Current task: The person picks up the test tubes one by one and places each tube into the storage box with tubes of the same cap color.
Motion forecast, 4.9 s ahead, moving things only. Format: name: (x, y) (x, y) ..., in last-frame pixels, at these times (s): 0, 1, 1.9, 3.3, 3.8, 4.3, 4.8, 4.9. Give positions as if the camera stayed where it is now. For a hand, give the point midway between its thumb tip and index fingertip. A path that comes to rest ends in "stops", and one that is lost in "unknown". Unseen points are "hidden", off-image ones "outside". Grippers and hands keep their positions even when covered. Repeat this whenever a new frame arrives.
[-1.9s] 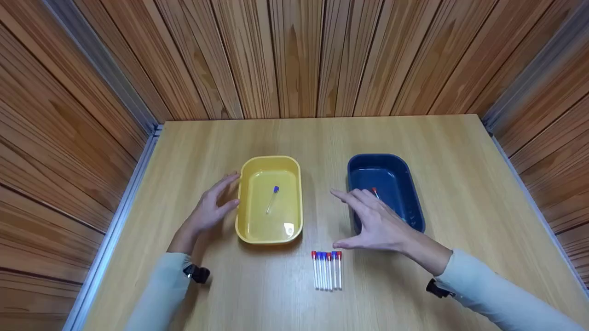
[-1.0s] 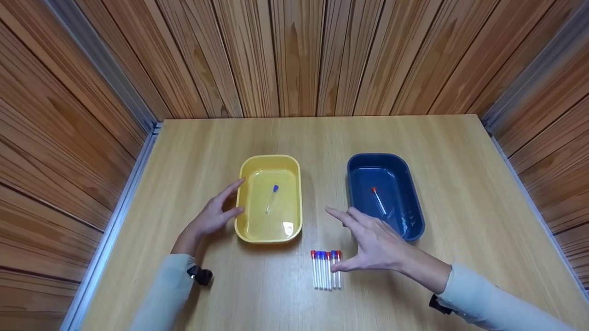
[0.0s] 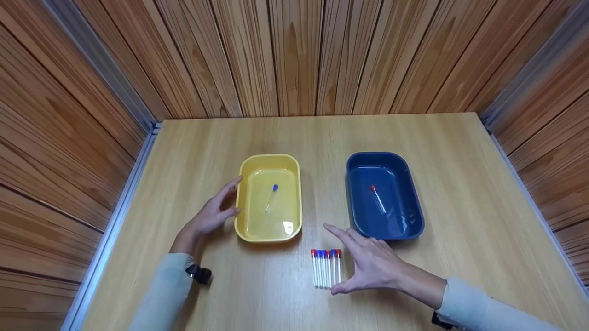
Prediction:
blue-capped test tube: (329, 269) (329, 269) (330, 269) (325, 262) (325, 251) (324, 237) (318, 229) (317, 226)
right hand: (331, 256) (329, 271) (327, 271) (326, 262) (327, 251) (326, 237) (320, 229) (319, 227)

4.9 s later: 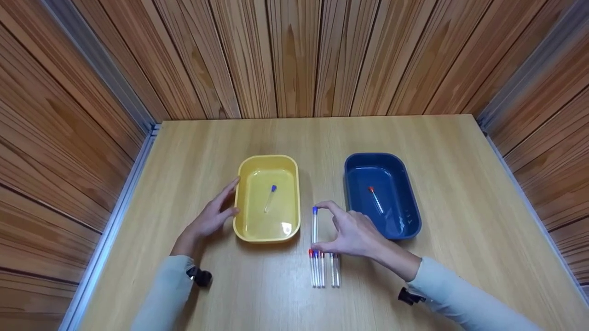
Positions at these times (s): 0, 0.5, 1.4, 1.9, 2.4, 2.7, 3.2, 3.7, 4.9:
blue-capped test tube: (315, 225) (304, 222) (282, 199) (269, 189) (261, 183) (256, 182) (254, 180) (252, 184) (254, 192)
right hand: (317, 227) (306, 224) (285, 200) (271, 191) (264, 185) (260, 183) (258, 182) (255, 185) (259, 193)

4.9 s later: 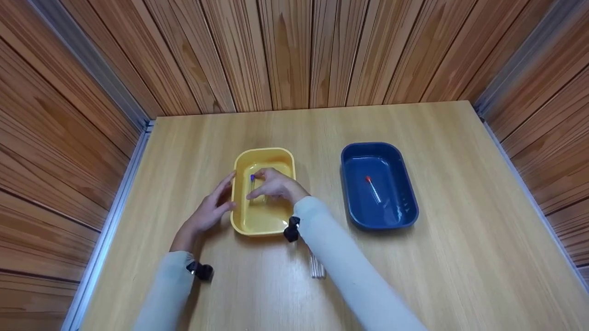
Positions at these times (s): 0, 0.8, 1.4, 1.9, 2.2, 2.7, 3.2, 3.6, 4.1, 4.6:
right hand: (256, 187) (257, 189) (257, 190) (257, 183) (255, 180) (256, 183) (259, 191) (260, 196) (275, 203) (295, 213)

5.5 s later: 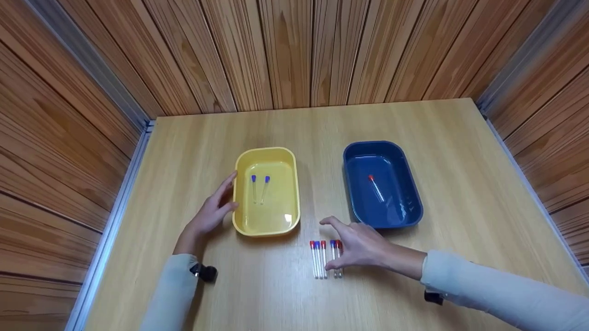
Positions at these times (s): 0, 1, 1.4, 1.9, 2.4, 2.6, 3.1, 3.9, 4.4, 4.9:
blue-capped test tube: (334, 259) (334, 259) (333, 259) (333, 259) (333, 258) (332, 253) (328, 247) (321, 231) (319, 220) (310, 210)
right hand: (326, 245) (337, 259) (337, 259) (337, 261) (335, 260) (334, 256) (331, 249) (322, 232) (320, 220) (311, 210)

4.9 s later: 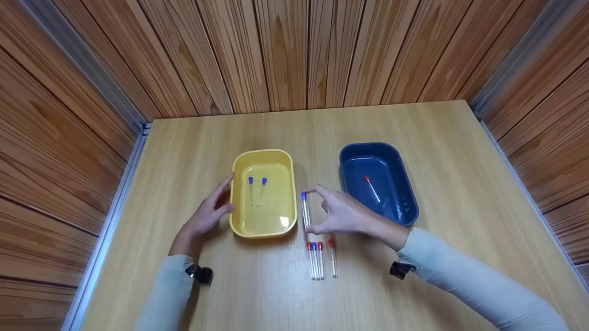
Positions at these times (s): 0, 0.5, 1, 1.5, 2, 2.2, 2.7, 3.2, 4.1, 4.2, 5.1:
blue-capped test tube: (306, 211) (293, 200) (283, 195) (269, 193) (261, 181) (257, 182) (255, 183) (251, 179) (253, 183) stops
right hand: (307, 212) (295, 201) (286, 194) (273, 194) (265, 183) (263, 183) (259, 183) (256, 180) (257, 185) (257, 185) (260, 190)

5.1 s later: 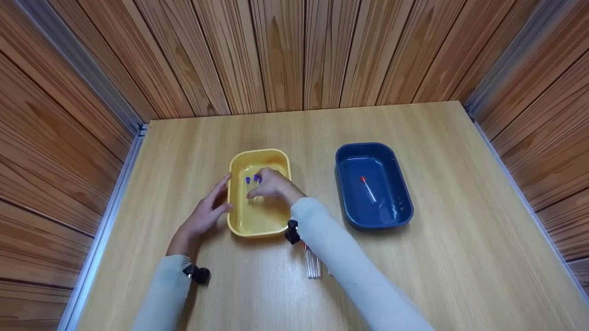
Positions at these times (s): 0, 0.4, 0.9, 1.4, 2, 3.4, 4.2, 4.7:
right hand: (257, 191) (258, 190) (259, 191) (258, 192) (258, 187) (255, 196) (267, 204) (276, 211)

